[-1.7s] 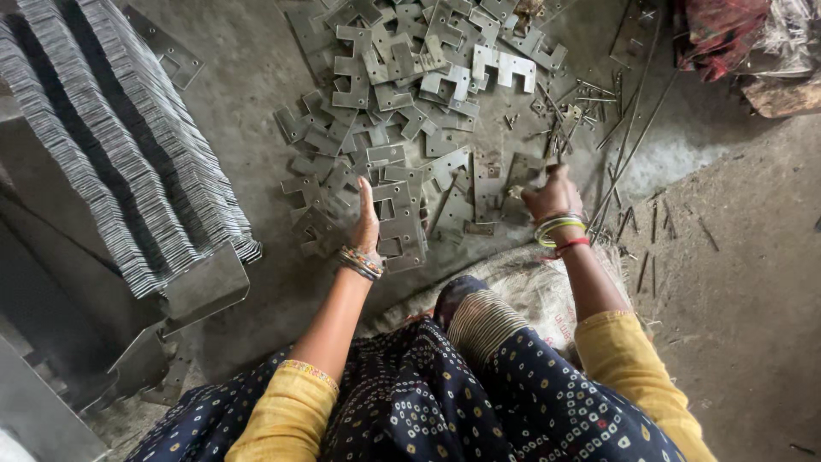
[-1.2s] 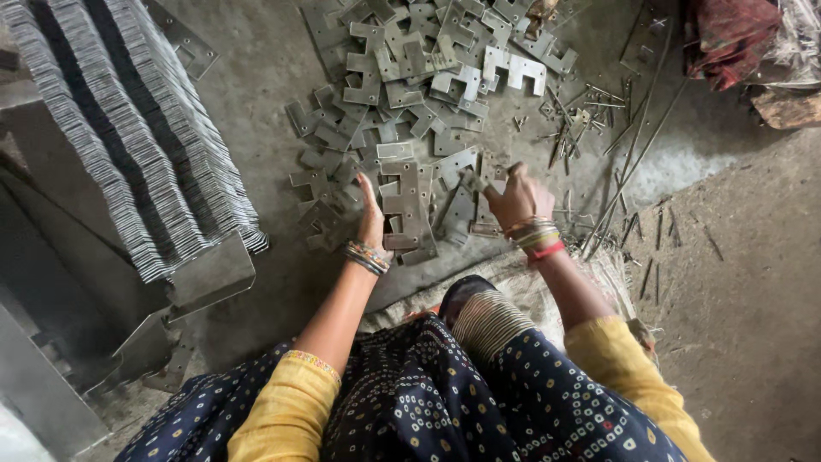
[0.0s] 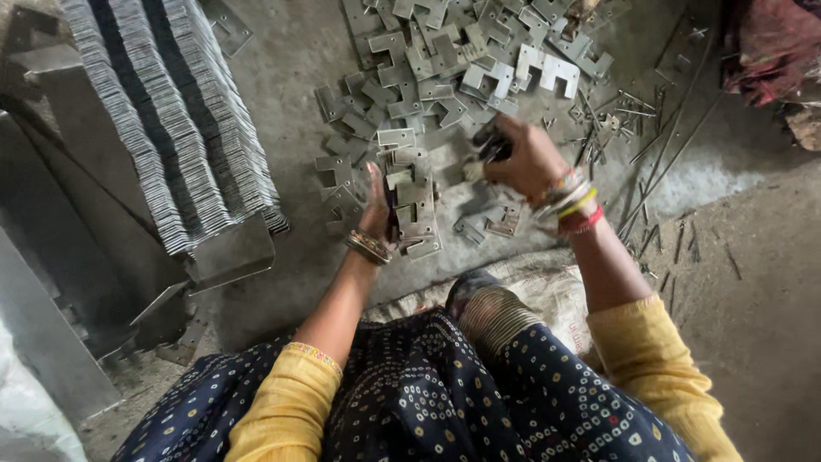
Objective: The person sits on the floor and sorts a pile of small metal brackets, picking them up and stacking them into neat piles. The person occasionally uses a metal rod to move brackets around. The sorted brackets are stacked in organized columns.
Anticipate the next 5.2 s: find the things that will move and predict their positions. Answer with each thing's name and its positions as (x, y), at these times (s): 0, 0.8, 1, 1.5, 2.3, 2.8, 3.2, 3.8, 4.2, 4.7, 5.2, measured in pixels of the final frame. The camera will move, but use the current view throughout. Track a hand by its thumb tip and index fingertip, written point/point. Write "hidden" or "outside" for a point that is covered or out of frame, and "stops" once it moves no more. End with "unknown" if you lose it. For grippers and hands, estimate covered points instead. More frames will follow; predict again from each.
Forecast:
stack of notched metal brackets: (413, 205) (412, 210) (412, 207) (414, 211) (419, 199) (408, 186) (415, 191) (417, 178) (395, 191) (441, 183) (484, 225)
notched metal bracket: (485, 151) (414, 197) (414, 198) hidden hidden hidden hidden hidden hidden hidden hidden
notched metal bracket: (505, 216) (505, 216) (504, 185) (411, 167) hidden hidden hidden hidden hidden hidden hidden
notched metal bracket: hidden hidden hidden (497, 145) (433, 142) hidden hidden hidden hidden hidden hidden
notched metal bracket: hidden hidden hidden hidden hidden (460, 49) (464, 60) (466, 117) (435, 149) hidden hidden
left hand: (385, 175)/(389, 166) (370, 172)/(385, 166) (380, 178)/(380, 162) (381, 181)/(379, 171) (393, 165)/(398, 161) (391, 172)/(403, 170) (393, 166)/(408, 165) (389, 159)/(404, 156) (366, 184)/(376, 175) (451, 188)/(455, 169) (505, 210)/(474, 193)
right hand: (494, 166)/(489, 137) (496, 189)/(514, 165) (507, 187)/(543, 160) (494, 159)/(499, 137) (493, 112)/(483, 90) (481, 98)/(464, 67) (471, 104)/(471, 67) (463, 133)/(464, 104) (456, 153)/(459, 133) (465, 189)/(506, 125) (495, 233)/(505, 201)

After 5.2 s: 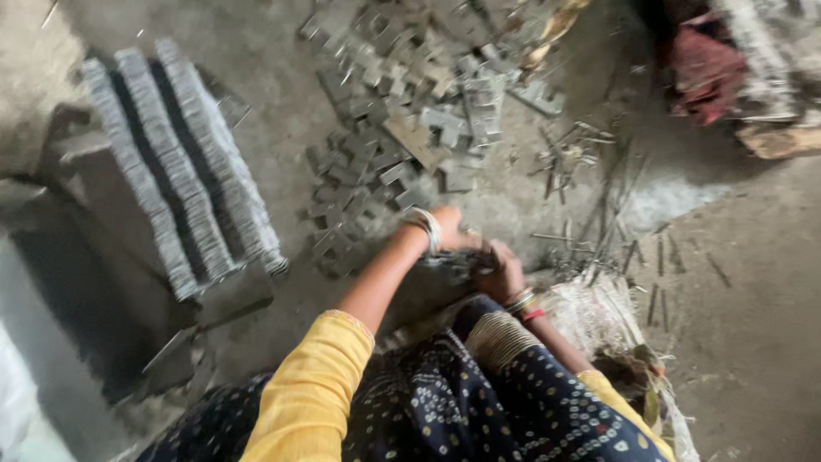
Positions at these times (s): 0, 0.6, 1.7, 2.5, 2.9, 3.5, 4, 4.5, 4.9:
stack of notched metal brackets: (459, 262) (450, 255) (448, 251) (452, 253) (424, 239) (231, 315) (222, 295) stops
bent metal sheet: (235, 295) (235, 295) (235, 295) (235, 295) (235, 295) (231, 346) (227, 322) stops
left hand: (478, 246)/(450, 233) (459, 183)/(480, 181) (397, 230)/(411, 210) (356, 239)/(349, 204) (185, 327)/(86, 275) (145, 326)/(160, 315) (310, 241)/(291, 227) (359, 178)/(323, 145) (361, 152)/(351, 142)
right hand: (471, 268)/(476, 238) (470, 272)/(472, 235) (457, 265)/(471, 219) (457, 272)/(458, 238) (414, 268)/(420, 232) (217, 355)/(178, 304) (400, 199)/(415, 162) (462, 191)/(461, 178) (471, 192)/(467, 177)

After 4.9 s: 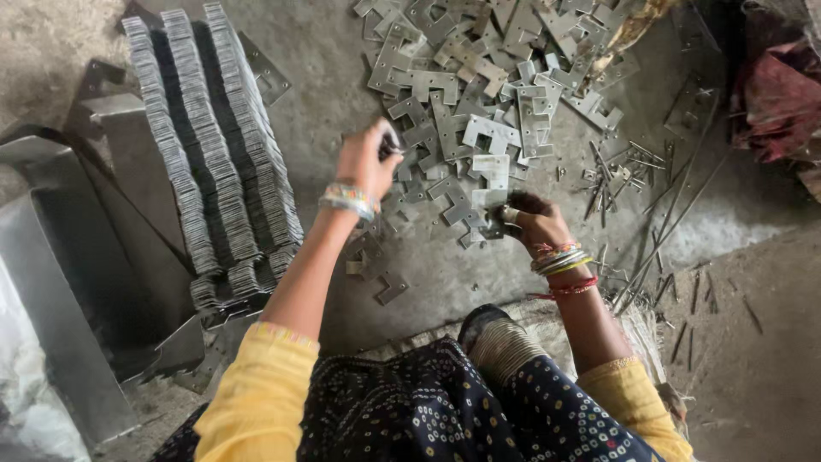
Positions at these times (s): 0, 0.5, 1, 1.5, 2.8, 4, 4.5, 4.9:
bunch of notched metal brackets: (488, 195) (479, 228) (425, 220) (434, 212) (440, 204) (428, 208) (433, 211) (430, 215)
notched metal bracket: hidden hidden hidden hidden (537, 156) (516, 165) (514, 215) (472, 224)
left hand: (400, 155)/(391, 144) (468, 258)/(468, 254) (429, 207)/(428, 201) (424, 170)/(443, 175) (444, 214)/(444, 192) (417, 189)/(414, 196) (423, 194)/(416, 197) (422, 199)/(412, 201)
right hand: (509, 209)/(506, 192) (503, 237)/(490, 213) (520, 134)/(542, 112) (516, 170)/(498, 139) (528, 166)/(546, 152) (526, 191)/(533, 178) (517, 242)/(515, 235) (495, 262)/(494, 256)

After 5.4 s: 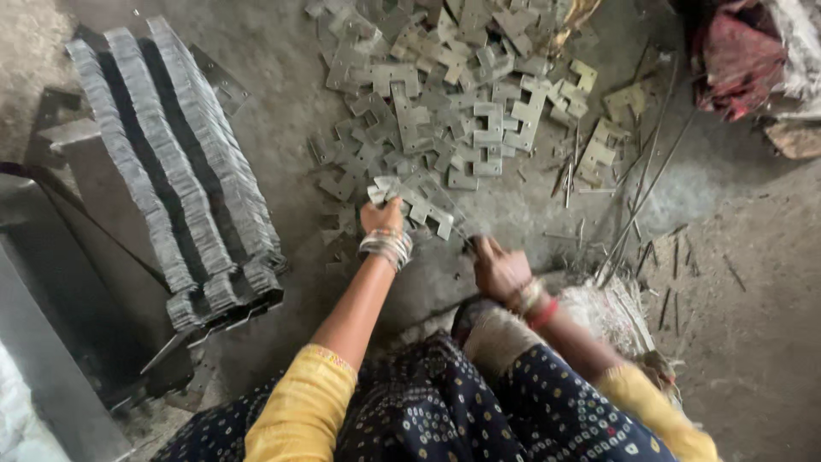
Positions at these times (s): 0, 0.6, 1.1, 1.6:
bunch of notched metal brackets: (409, 212) (409, 211) (405, 210) (383, 208)
notched metal bracket: (452, 225) (457, 217) (471, 202) (460, 176)
left hand: (397, 192)/(382, 198) (398, 194)/(390, 193) (393, 192)/(383, 191) (353, 185)/(369, 182)
right hand: (472, 249)/(468, 237) (480, 257)/(478, 239) (474, 241)/(469, 225) (486, 205)/(476, 186)

